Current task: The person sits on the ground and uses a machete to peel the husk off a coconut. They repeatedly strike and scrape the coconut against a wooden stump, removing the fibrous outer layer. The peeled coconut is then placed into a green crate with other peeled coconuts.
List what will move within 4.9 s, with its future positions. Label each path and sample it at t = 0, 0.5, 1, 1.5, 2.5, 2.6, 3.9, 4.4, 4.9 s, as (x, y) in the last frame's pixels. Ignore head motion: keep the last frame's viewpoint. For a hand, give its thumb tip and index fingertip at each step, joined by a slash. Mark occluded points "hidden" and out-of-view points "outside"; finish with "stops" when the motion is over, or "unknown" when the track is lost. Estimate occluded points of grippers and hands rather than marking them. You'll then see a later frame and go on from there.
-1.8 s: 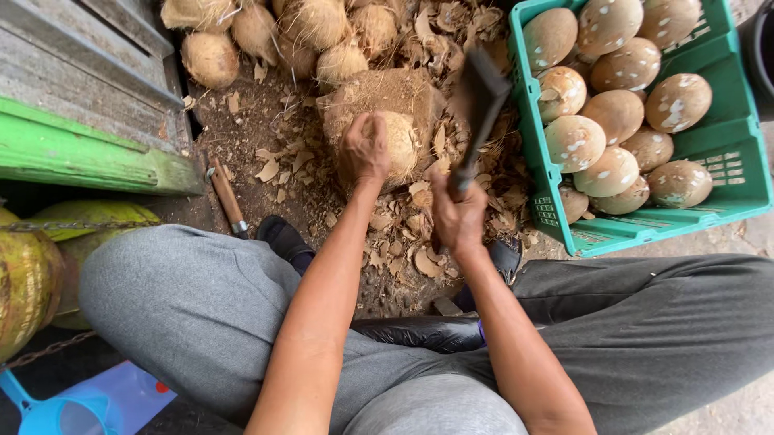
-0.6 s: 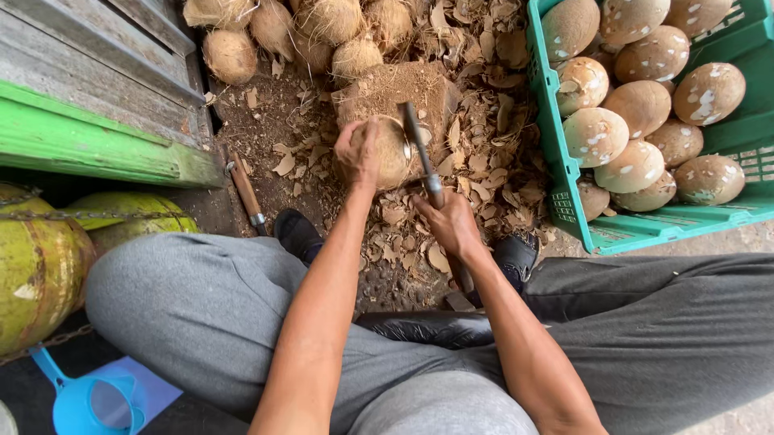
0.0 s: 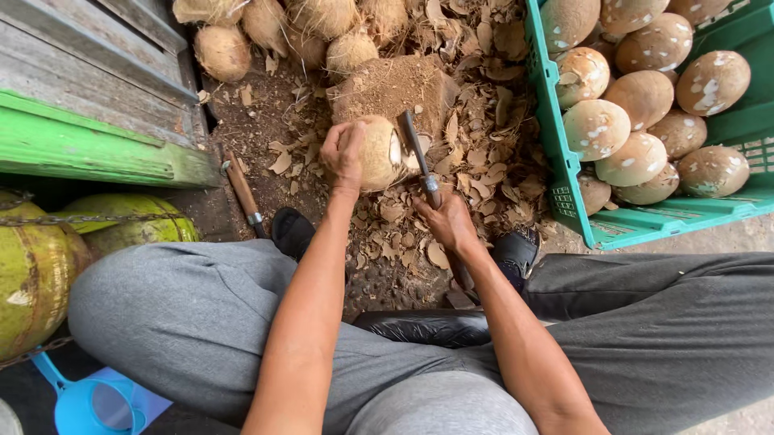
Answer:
machete with dark wooden handle: (429, 181) (447, 158) (454, 161) (419, 166) (433, 174) (427, 170) (430, 171) (475, 138) (424, 178)
left hand: (360, 128)/(358, 128) (348, 118)/(358, 135) (362, 113)/(367, 132) (363, 111)/(367, 122) (365, 118)/(370, 134) (362, 117)/(368, 131) (359, 110)/(364, 132) (363, 117)/(364, 138) (364, 114)/(365, 133)
right hand: (415, 198)/(433, 218) (427, 187)/(435, 200) (421, 184)/(422, 198) (402, 182)/(416, 202) (418, 184)/(427, 200) (418, 188)/(426, 205) (414, 192)/(424, 211) (435, 176)/(441, 203) (413, 186)/(419, 207)

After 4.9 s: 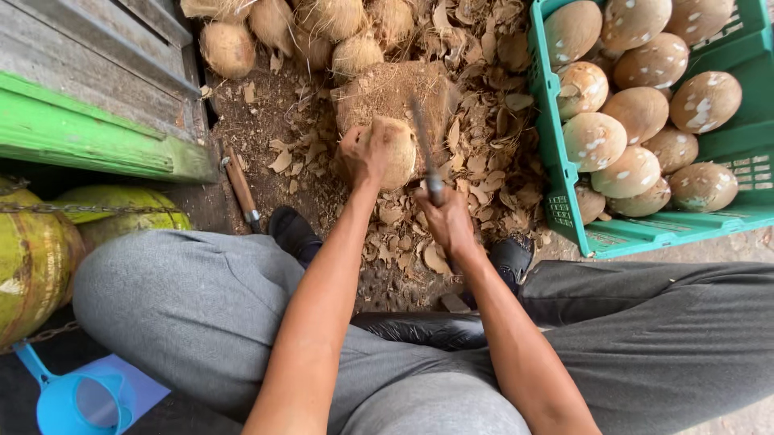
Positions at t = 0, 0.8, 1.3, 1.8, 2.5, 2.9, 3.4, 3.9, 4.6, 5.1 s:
machete with dark wooden handle: (433, 180) (445, 163) (466, 153) (465, 165) (452, 155) (446, 154) (430, 185) (471, 158) (445, 167) (452, 153)
left hand: (377, 115)/(376, 134) (370, 120)/(361, 132) (362, 111)/(360, 131) (371, 109)/(370, 133) (374, 114)/(373, 139) (377, 115)/(368, 131) (358, 124)/(356, 136) (365, 116)/(365, 122) (378, 129)/(378, 120) (376, 126)/(365, 128)
right hand: (423, 188)/(426, 209) (434, 189)/(442, 203) (433, 185)/(437, 198) (433, 178)/(438, 195) (427, 178)/(438, 201) (431, 174)/(437, 192) (417, 205)/(428, 221) (444, 179)/(450, 202) (426, 185)/(436, 209) (434, 180)/(449, 202)

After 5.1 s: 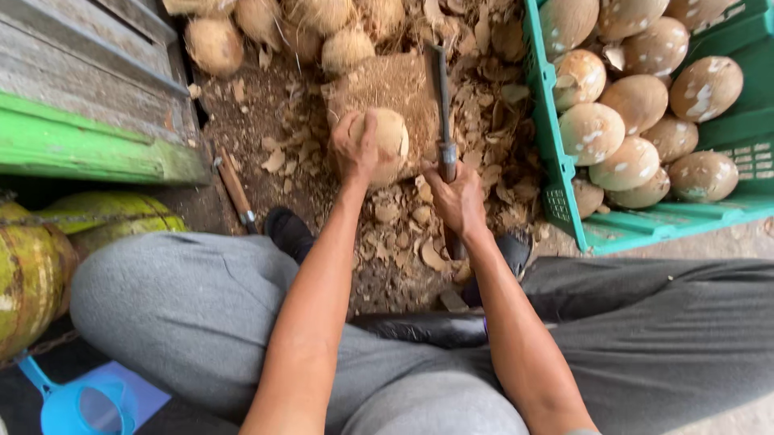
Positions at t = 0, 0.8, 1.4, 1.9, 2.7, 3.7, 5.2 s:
pale coconut with cracked shell: (380, 145) (369, 152) (364, 156) (363, 162) (378, 143) (376, 145) (372, 154)
machete with dark wooden handle: (446, 147) (442, 169) (424, 176) (434, 170) (440, 170) (428, 173) (428, 179)
left hand: (370, 122)/(359, 124) (360, 118)/(358, 137) (347, 122)/(350, 131) (361, 136)/(345, 127) (367, 112)/(370, 114) (363, 120)/(361, 118) (355, 123)/(359, 122)
right hand: (429, 175)/(445, 198) (410, 187)/(421, 203) (405, 191)/(418, 211) (416, 186)/(428, 204) (415, 184)/(423, 202) (416, 197)/(424, 208) (416, 198)/(428, 208)

